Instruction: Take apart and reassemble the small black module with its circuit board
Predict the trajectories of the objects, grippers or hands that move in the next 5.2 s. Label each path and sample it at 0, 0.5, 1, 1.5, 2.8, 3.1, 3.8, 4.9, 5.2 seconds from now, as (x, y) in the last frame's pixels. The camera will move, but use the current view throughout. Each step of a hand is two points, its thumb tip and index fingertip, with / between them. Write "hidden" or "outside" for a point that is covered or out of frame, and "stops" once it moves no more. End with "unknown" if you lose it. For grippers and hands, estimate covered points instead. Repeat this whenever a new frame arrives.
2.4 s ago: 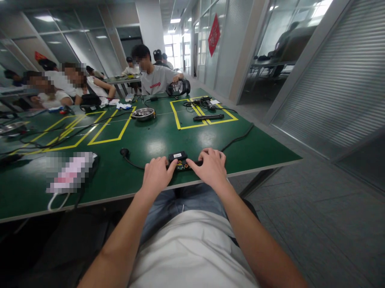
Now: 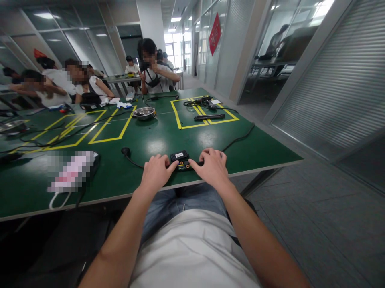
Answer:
black module cover with white label: (179, 156) (181, 154) (185, 161) (178, 156) (185, 163) (185, 161) (177, 155) (181, 159) (184, 160)
left hand: (175, 162)/(169, 168) (179, 157)/(182, 152) (180, 164)/(185, 159) (175, 160)/(170, 160) (182, 167)/(186, 162) (180, 162)/(184, 159) (177, 161)/(169, 169) (178, 162)/(184, 156) (181, 164)/(188, 159)
right hand: (190, 159)/(198, 165) (198, 158)/(198, 164) (198, 158)/(197, 163) (190, 160)/(197, 165) (199, 158)/(198, 163) (199, 157)/(198, 163) (189, 158)/(199, 163) (199, 157)/(198, 163) (199, 157)/(198, 162)

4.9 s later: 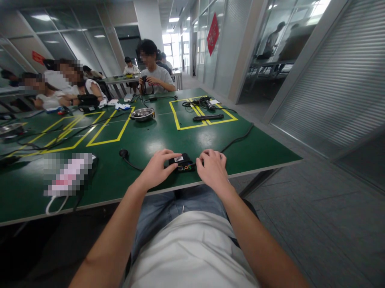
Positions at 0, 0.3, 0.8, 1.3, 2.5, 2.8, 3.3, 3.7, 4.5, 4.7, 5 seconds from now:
left hand: (177, 164)/(183, 157) (180, 166)/(187, 160) (179, 162)/(185, 157) (175, 162)/(168, 168) (181, 163)/(185, 157) (183, 167)/(188, 161) (184, 164)/(188, 160) (175, 157)/(175, 153) (176, 162)/(169, 169) (179, 164)/(173, 170) (178, 164)/(174, 170)
right hand: (199, 158)/(198, 164) (198, 158)/(197, 163) (199, 158)/(197, 163) (189, 160)/(198, 165) (197, 159)/(198, 165) (197, 159)/(198, 165) (198, 159)/(199, 165) (192, 159)/(198, 166) (191, 159)/(198, 165) stops

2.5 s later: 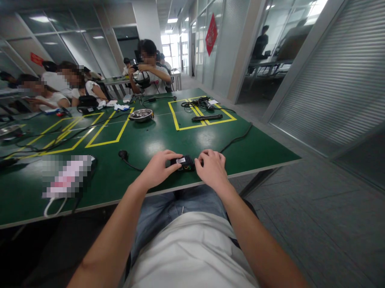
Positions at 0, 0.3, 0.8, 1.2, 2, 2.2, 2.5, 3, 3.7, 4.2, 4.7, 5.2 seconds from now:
black module cover with white label: (181, 162) (183, 164) (184, 164) (177, 156) stops
left hand: (180, 164)/(184, 158) (183, 167)/(188, 162) (183, 165)/(187, 160) (174, 158)/(175, 153) (176, 163)/(169, 169) (178, 165)/(173, 171) (177, 164)/(173, 170) (177, 163)/(172, 168) (177, 163)/(173, 169) (178, 165)/(172, 166) (172, 163)/(171, 166) (176, 158)/(180, 151)

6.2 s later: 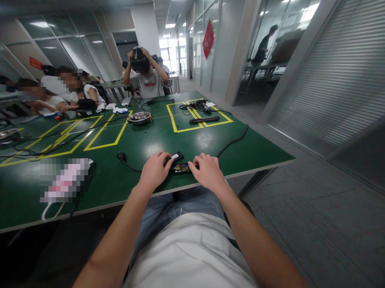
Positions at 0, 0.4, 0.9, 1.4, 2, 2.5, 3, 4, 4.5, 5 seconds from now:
black module cover with white label: (175, 158) (175, 158) (175, 158) (177, 156) (183, 168) (178, 159) (174, 158) (181, 163) (181, 160) (176, 159)
left hand: (172, 160)/(172, 160) (175, 163)/(169, 171) (177, 165)/(170, 175) (175, 157)/(175, 153) (181, 172)/(186, 165) (175, 161)/(177, 155) (175, 163)/(168, 173) (181, 166)/(185, 158) (179, 163)/(182, 156) (174, 163)/(168, 168)

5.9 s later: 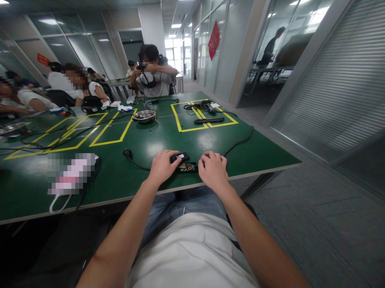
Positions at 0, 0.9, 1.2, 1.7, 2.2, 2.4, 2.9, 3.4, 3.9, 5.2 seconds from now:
left hand: (178, 158)/(179, 154) (178, 160)/(181, 154) (175, 158)/(177, 157) (180, 163)/(173, 170) (176, 159)/(177, 154) (177, 159)/(180, 155) (180, 161)/(185, 155) (181, 162)/(185, 155) (177, 157)/(172, 163) (175, 158)/(180, 150)
right hand: (201, 160)/(198, 165) (200, 159)/(197, 164) (195, 159)/(198, 167) (191, 160)/(199, 165) (199, 159)/(198, 164) (199, 160)/(198, 164) (202, 158)/(199, 162) (201, 159)/(198, 163) (193, 161)/(199, 167) (200, 160)/(197, 164)

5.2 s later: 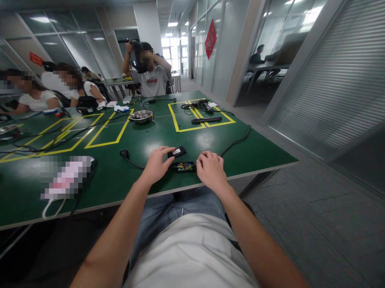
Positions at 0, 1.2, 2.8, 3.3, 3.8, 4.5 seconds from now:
black module cover with white label: (177, 152) (185, 164) (183, 160) (175, 159) stops
corded black module base with circuit board: (185, 167) (186, 168) (196, 174) (195, 174) (190, 171) (184, 166)
left hand: (173, 158)/(178, 150) (180, 168)/(186, 161) (189, 170)/(192, 160) (189, 171)/(184, 175) (183, 167)/(176, 172) (177, 162)/(172, 171)

